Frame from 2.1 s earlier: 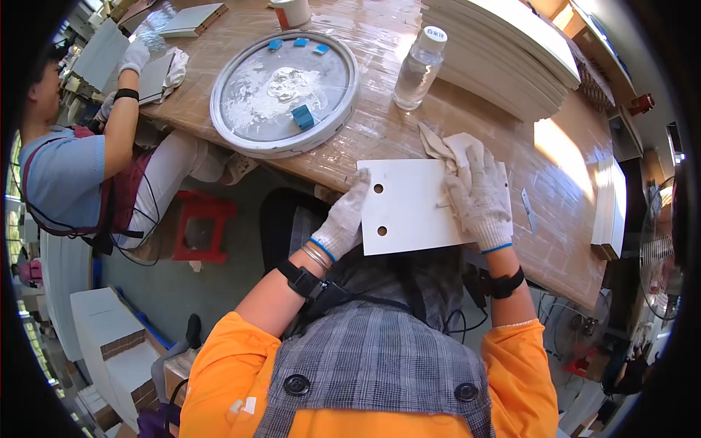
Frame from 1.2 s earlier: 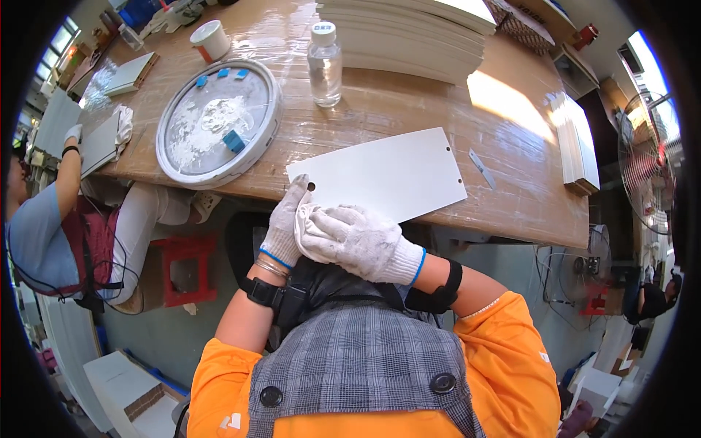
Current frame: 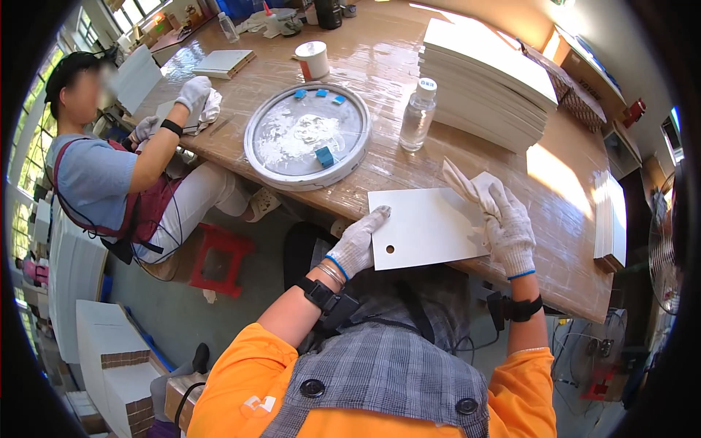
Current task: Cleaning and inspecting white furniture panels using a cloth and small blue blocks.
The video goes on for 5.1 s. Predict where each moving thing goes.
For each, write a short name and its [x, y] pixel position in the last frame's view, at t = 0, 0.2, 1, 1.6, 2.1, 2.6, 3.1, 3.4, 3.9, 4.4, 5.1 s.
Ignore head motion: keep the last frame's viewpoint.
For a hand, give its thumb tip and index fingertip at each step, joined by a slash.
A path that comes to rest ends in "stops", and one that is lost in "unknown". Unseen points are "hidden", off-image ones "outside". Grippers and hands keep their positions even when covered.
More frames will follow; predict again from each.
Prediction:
white grooved panel: [435, 227] [431, 226] [425, 229] [438, 202] [450, 226] [440, 240] [426, 246] [423, 245] [430, 235] [434, 246] [426, 243]
white cleaning cloth: [478, 191] [434, 195] [427, 204] [460, 165] [519, 180] [358, 260] [480, 193] [432, 201] [382, 268] [502, 221] [517, 192]
left hand: [383, 210]/[393, 210] [382, 210]/[396, 214] [398, 207]/[411, 216] [433, 220]/[434, 189] [389, 248]/[404, 232] [355, 256]/[366, 235] [370, 268]/[357, 241] [335, 242]/[368, 252] [367, 264]/[374, 257] [364, 253]/[375, 250] [343, 198]/[319, 190]
right hand: [491, 217]/[496, 188] [444, 221]/[446, 190] [441, 218]/[430, 199] [467, 201]/[476, 150] [533, 189]/[539, 168] [385, 277]/[373, 237] [500, 213]/[501, 180] [443, 219]/[442, 188] [408, 289]/[393, 254] [514, 231]/[523, 202] [471, 229]/[478, 206]

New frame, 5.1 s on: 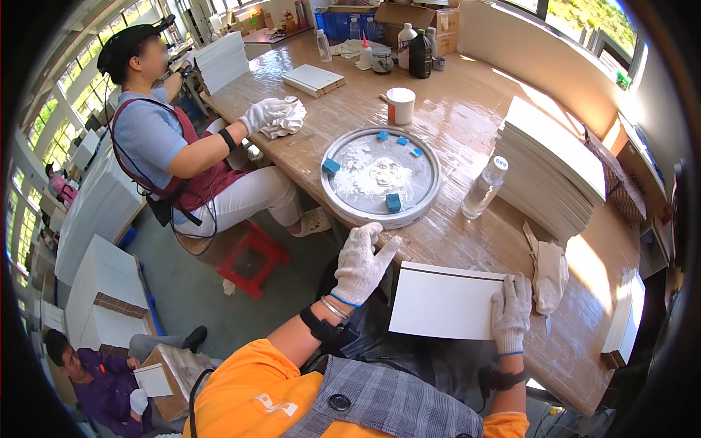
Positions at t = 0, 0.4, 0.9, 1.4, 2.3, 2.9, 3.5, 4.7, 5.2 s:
small blue block: [393, 201] [390, 202] [379, 238] [384, 261] [391, 263] stops
left hand: [396, 242]/[377, 229] [403, 206]/[375, 197] [376, 252]/[375, 222] [384, 271]/[384, 246] [387, 271]/[396, 253] stops

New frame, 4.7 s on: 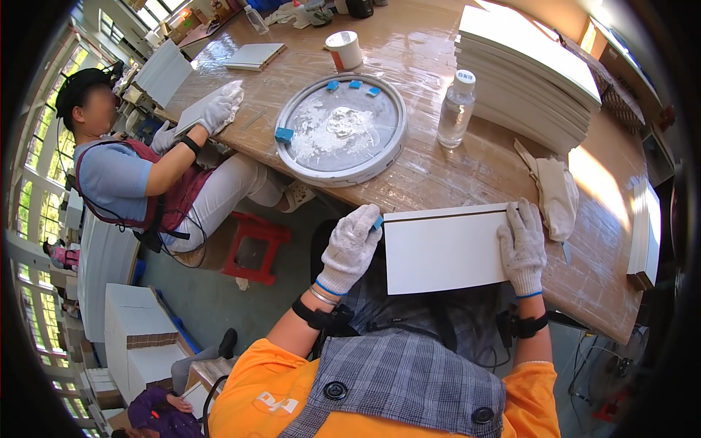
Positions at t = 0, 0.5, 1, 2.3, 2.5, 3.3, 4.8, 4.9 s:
white grooved panel: [453, 247] [454, 248] [455, 248] [454, 248] [464, 247] [457, 242] [444, 261] [444, 260]
small blue block: [378, 221] [379, 221] [380, 222] [398, 214] [440, 220] [494, 226] [534, 314] [533, 314]
left hand: [377, 232]/[376, 209] [378, 231]/[377, 207] [379, 232]/[379, 209] [393, 214]/[389, 195] [424, 214]/[437, 217] [478, 224]/[488, 234] [380, 265]/[386, 261] [379, 264]/[386, 261]

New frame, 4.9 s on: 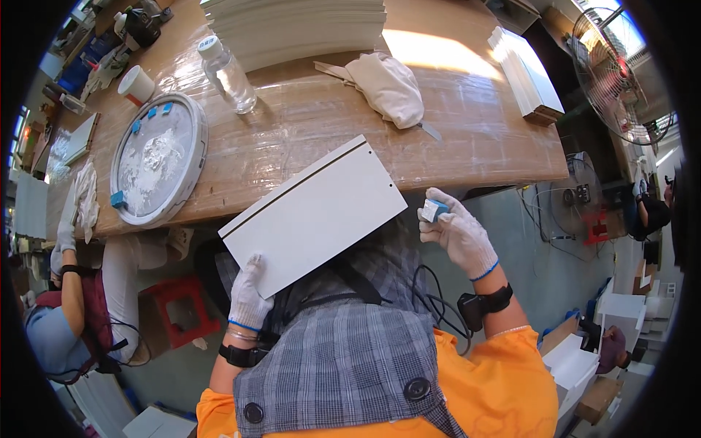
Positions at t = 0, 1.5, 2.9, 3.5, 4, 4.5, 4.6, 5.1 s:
small blue block: [434, 210] [419, 206] [417, 208] [427, 199] [433, 186] [387, 161] [336, 164] [237, 167]
left hand: [254, 258]/[262, 250] [257, 259]/[262, 249] [257, 260]/[262, 249] [260, 258]/[267, 249] [266, 254]/[276, 245] [270, 251]/[282, 243] [270, 250]/[283, 242] [274, 248]/[288, 241]
right hand: [445, 212]/[430, 194] [424, 220]/[430, 187] [423, 220]/[423, 188] [433, 209]/[434, 177] [442, 196]/[442, 162] [394, 171]/[389, 132] [350, 169]/[337, 129] [187, 202]/[166, 161]

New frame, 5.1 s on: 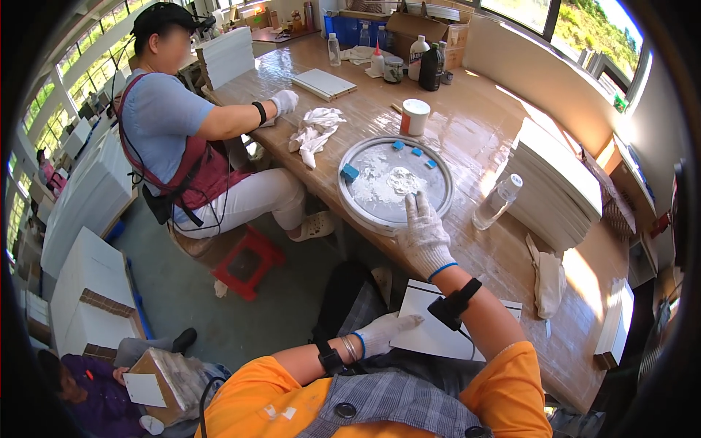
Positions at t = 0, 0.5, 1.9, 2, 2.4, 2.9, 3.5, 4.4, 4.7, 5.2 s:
white grooved panel: [451, 324] [447, 323] [515, 321] [511, 320] [497, 321] [538, 255] [650, 338] [634, 314] [625, 323] [625, 323]
small blue block: [463, 259] [413, 211] stops
left hand: [419, 318]/[423, 321] [417, 315]/[424, 318] [440, 301]/[456, 293] [444, 301]/[460, 291] [468, 327]/[474, 318] [517, 314]/[509, 310] [455, 336]/[460, 323] [341, 341]/[331, 332] [291, 407]/[264, 406] [266, 424]/[258, 421]
right hand: [397, 235]/[412, 197] [412, 285]/[418, 251] [515, 344]/[508, 339] [513, 345]/[509, 339] [515, 353]/[510, 351] [497, 358]/[499, 348] [610, 375]/[608, 372] [622, 347]/[621, 344] [615, 299]/[605, 301] [587, 265]/[582, 266]

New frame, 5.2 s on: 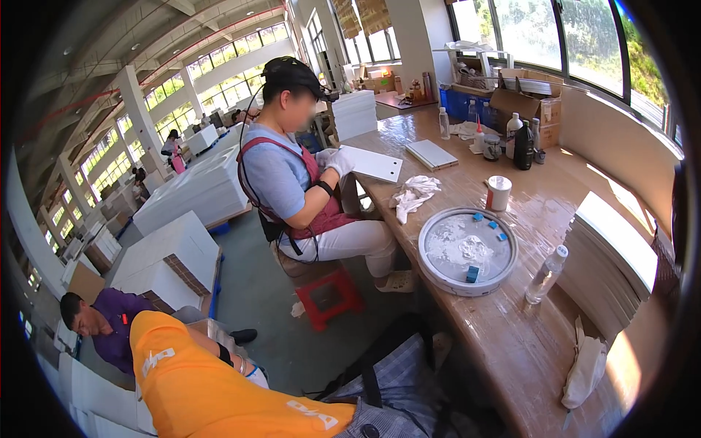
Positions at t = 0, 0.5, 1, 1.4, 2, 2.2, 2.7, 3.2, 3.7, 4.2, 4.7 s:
white cleaning cloth: [585, 370] [585, 370] [585, 370] [585, 370] [585, 370] [585, 370] [585, 370] [585, 370] [585, 370] [591, 353] [430, 357]
white grooved panel: [619, 239] [619, 239] [619, 239] [619, 239] [619, 239] [619, 239] [615, 237] [621, 242] [474, 361] [482, 376] [492, 375]
left hand: [269, 409]/[264, 407] [293, 411]/[289, 408] [265, 406]/[264, 404] [291, 384]/[289, 381] [377, 367]/[373, 369] [379, 385]/[380, 388] [390, 370]/[385, 379] [403, 339]/[416, 344] [435, 339]/[449, 347] [451, 351]/[467, 359] [444, 370]/[463, 355]
right hand: [636, 358]/[632, 360] [620, 352]/[624, 345] [610, 379]/[615, 370] [596, 406]/[601, 398] [624, 297]/[641, 275] [622, 274]/[653, 244] [626, 282]/[635, 265] [637, 308]/[646, 284] [517, 394]/[542, 363] [585, 370]/[599, 357] [420, 398]/[430, 365]

